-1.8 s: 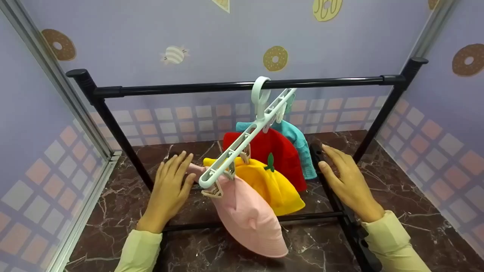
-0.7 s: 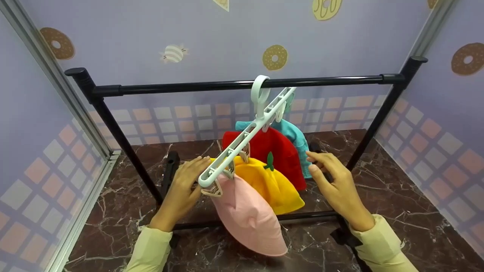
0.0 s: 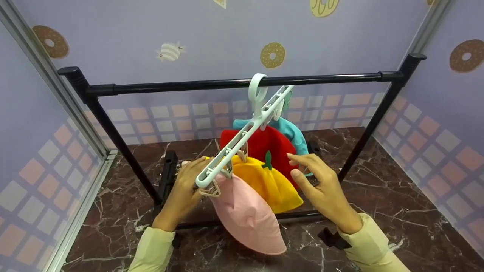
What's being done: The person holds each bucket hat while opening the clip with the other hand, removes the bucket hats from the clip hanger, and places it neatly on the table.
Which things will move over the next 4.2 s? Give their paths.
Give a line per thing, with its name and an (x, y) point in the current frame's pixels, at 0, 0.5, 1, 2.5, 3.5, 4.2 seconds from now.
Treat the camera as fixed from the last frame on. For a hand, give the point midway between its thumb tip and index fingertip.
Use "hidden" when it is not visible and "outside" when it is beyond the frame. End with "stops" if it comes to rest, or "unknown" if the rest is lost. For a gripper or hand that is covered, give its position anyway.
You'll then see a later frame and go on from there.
pink bucket hat: (244, 213) (248, 214) (251, 214) (257, 215) stops
left hand: (209, 170) (213, 171) (220, 173) (246, 180) (252, 184) (252, 184)
right hand: (287, 162) (276, 166) (268, 167) (257, 171) stops

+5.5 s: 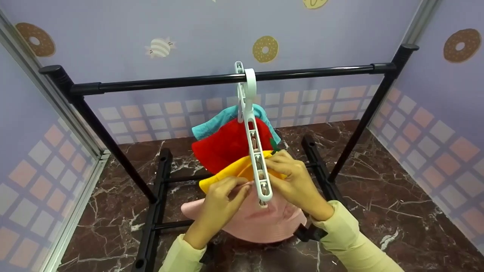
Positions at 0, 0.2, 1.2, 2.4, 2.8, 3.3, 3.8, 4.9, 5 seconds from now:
pink bucket hat: (252, 215) (252, 215) (252, 215) (247, 217) (244, 217) (239, 217) (237, 218) (227, 219) (226, 218)
left hand: (249, 183) (248, 183) (248, 184) (245, 188) (242, 188) (234, 187) (232, 187) (224, 187) (224, 186)

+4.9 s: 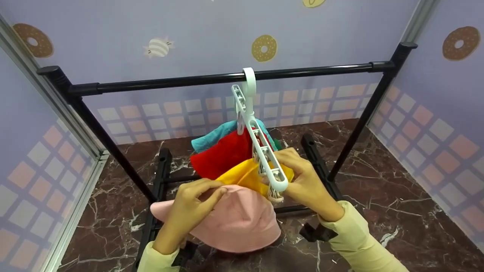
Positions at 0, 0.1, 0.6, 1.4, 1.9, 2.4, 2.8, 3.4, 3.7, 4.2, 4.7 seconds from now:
pink bucket hat: (227, 218) (226, 218) (219, 217) (199, 218) (179, 221) (165, 223) (149, 223) (133, 227) (126, 228) (118, 229) (112, 234)
left hand: (224, 187) (224, 186) (215, 184) (190, 185) (161, 186) (141, 188) (125, 190) (99, 195) (86, 198) (73, 201) (62, 213)
right hand: (259, 168) (261, 168) (272, 164) (283, 164) (284, 165) (285, 164) (286, 165) stops

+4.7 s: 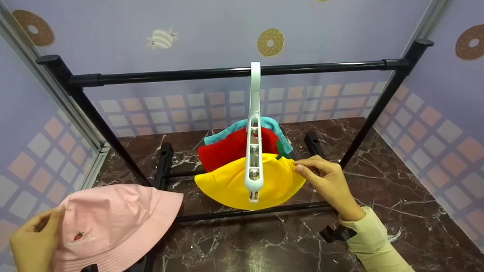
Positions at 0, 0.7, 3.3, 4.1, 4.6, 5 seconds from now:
pink bucket hat: (113, 227) (112, 232) (114, 239) (108, 240) stops
left hand: (62, 205) (57, 220) (71, 236) (89, 218) (116, 207) (141, 195)
right hand: (294, 164) (292, 165) (296, 163) (301, 153) (299, 149) (297, 147)

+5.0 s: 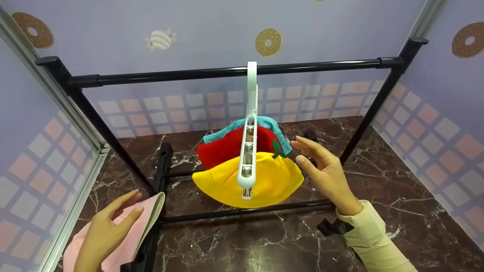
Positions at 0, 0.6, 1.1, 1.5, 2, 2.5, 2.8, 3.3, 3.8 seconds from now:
left hand: (141, 194) (166, 182) (179, 179) (188, 175) (199, 172) (210, 166) (218, 165) (230, 162) unknown
right hand: (294, 145) (289, 144) (286, 144) (285, 143) (279, 141) (275, 137) (269, 137) (259, 140) unknown

